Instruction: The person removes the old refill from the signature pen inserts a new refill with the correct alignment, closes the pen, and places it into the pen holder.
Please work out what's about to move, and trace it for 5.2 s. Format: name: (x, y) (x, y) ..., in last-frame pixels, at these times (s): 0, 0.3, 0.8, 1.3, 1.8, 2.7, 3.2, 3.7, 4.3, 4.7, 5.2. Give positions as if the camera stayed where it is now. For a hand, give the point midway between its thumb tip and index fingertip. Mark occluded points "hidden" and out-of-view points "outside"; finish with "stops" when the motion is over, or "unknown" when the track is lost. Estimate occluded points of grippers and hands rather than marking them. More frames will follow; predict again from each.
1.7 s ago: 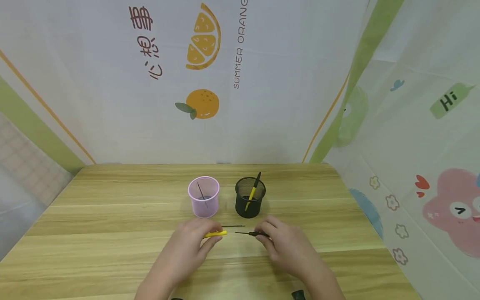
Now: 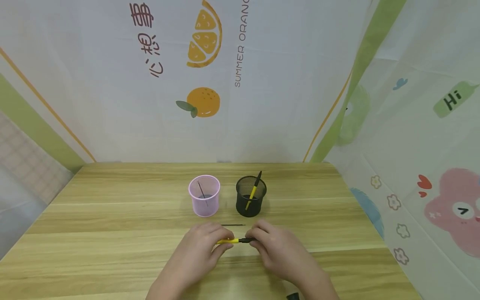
yellow pen barrel: (225, 241) (229, 239) (230, 239) (225, 238) (218, 232) (216, 228) (217, 227) (220, 225) (221, 228) (220, 228) (223, 233)
black pen grip section: (247, 240) (247, 239) (246, 235) (245, 236) (240, 231) (243, 226) (244, 228) (247, 225) (247, 227) (247, 228) (249, 234)
left hand: (230, 243) (229, 242) (227, 240) (226, 240) (220, 234) (211, 229) (209, 230) (210, 228) (212, 231) (211, 230) (215, 235)
right hand: (245, 242) (245, 241) (247, 234) (245, 233) (246, 235) (248, 227) (249, 231) (251, 227) (251, 231) (249, 230) (252, 236)

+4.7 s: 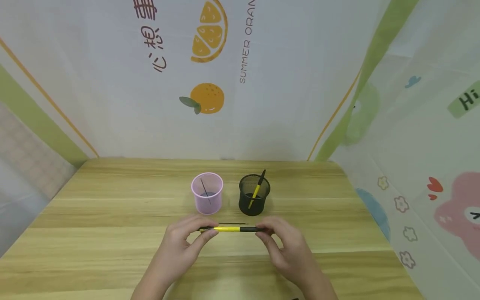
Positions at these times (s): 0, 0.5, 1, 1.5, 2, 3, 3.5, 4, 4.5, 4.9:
yellow pen barrel: (223, 228) (226, 234) (233, 229) (246, 180) (250, 185) (256, 194) stops
black pen grip section: (251, 229) (252, 235) (254, 221) (251, 164) (247, 169) (252, 176) stops
yellow pen barrel: (255, 194) (255, 194) (255, 194) (255, 194) (255, 194) (255, 194) (256, 195) (252, 188) (253, 180) (242, 189)
black pen grip section: (262, 178) (262, 178) (262, 178) (262, 178) (262, 178) (262, 178) (263, 183) (261, 175) (266, 167) (258, 178)
left hand: (214, 230) (217, 234) (225, 234) (217, 233) (215, 233) (216, 236) (216, 236) (215, 228) (220, 214) (232, 198)
right hand: (252, 231) (256, 237) (257, 217) (250, 160) (243, 164) (253, 177) (258, 177) (259, 169) (263, 161) (258, 171)

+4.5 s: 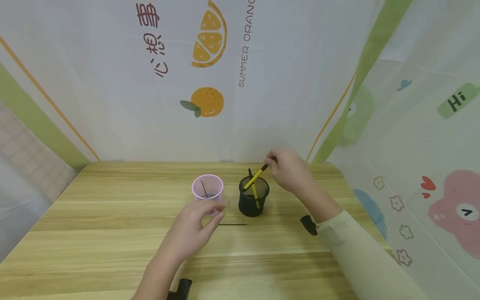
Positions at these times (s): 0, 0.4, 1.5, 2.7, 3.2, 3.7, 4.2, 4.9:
yellow pen barrel: (253, 180) (242, 188) (234, 216) (236, 220) (235, 218) (232, 221) (233, 217) (232, 213)
black pen grip section: (265, 166) (259, 175) (256, 218) (259, 223) (256, 218) (253, 220) (254, 216) (258, 215)
left hand: (220, 214) (232, 198) (225, 216) (228, 220) (227, 221) (224, 222) (224, 218) (228, 216)
right hand: (262, 162) (258, 171) (254, 221) (260, 225) (258, 220) (256, 222) (253, 219) (255, 217)

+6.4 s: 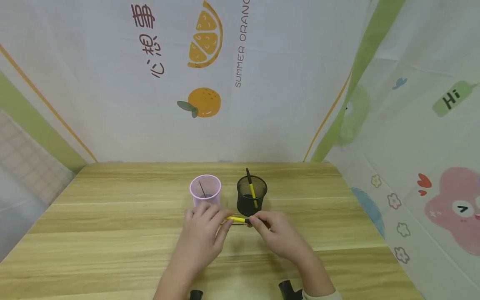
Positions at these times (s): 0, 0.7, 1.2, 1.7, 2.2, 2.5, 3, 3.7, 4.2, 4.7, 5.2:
yellow pen barrel: (235, 219) (237, 223) (236, 223) (236, 224) (238, 224) (237, 224) (234, 222) (225, 220) (219, 219) (224, 215) (219, 217)
black pen grip section: (249, 221) (248, 222) (253, 220) (253, 221) (250, 225) (249, 223) (255, 220) (262, 216) (266, 214) (271, 213) (271, 213)
left hand: (230, 220) (235, 224) (235, 226) (234, 224) (235, 225) (234, 225) (230, 224) (223, 222) (218, 221) (222, 219) (217, 221)
right hand: (244, 224) (243, 226) (244, 224) (243, 223) (246, 227) (244, 226) (247, 223) (254, 219) (257, 217) (263, 216) (262, 217)

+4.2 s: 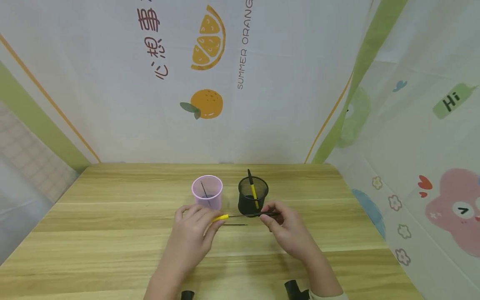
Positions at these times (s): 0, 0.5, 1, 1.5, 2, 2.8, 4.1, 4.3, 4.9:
yellow pen barrel: (221, 217) (227, 213) (222, 215) (205, 233) (194, 244) (198, 248) (175, 244) stops
black pen grip section: (267, 214) (273, 213) (272, 213) (269, 215) (266, 218) (272, 223) (259, 226) (257, 227) (250, 237)
thin black pen refill: (243, 216) (248, 212) (246, 212) (244, 214) (242, 217) (247, 223) (236, 225) (240, 227) (240, 231)
left hand: (220, 220) (223, 218) (219, 220) (205, 237) (191, 248) (192, 250) (229, 226) (237, 229) (235, 236)
right hand: (258, 217) (264, 216) (263, 217) (259, 218) (257, 221) (262, 226) (250, 228) (248, 229) (241, 239)

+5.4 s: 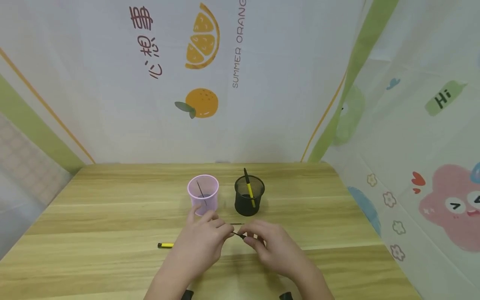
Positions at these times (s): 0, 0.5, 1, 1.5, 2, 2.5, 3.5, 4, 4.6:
black pen grip section: (247, 238) (250, 235) (252, 231) stops
thin black pen refill: (235, 233) (231, 229) (228, 216) (232, 226) (234, 231) (235, 229) (230, 229) stops
left hand: (225, 235) (218, 230) (217, 224) (220, 226) (222, 231) (224, 229) (220, 203) (206, 198) (214, 200)
right hand: (238, 240) (241, 236) (245, 233) (247, 233) (246, 234) (247, 234) (248, 231) (247, 235) (249, 236)

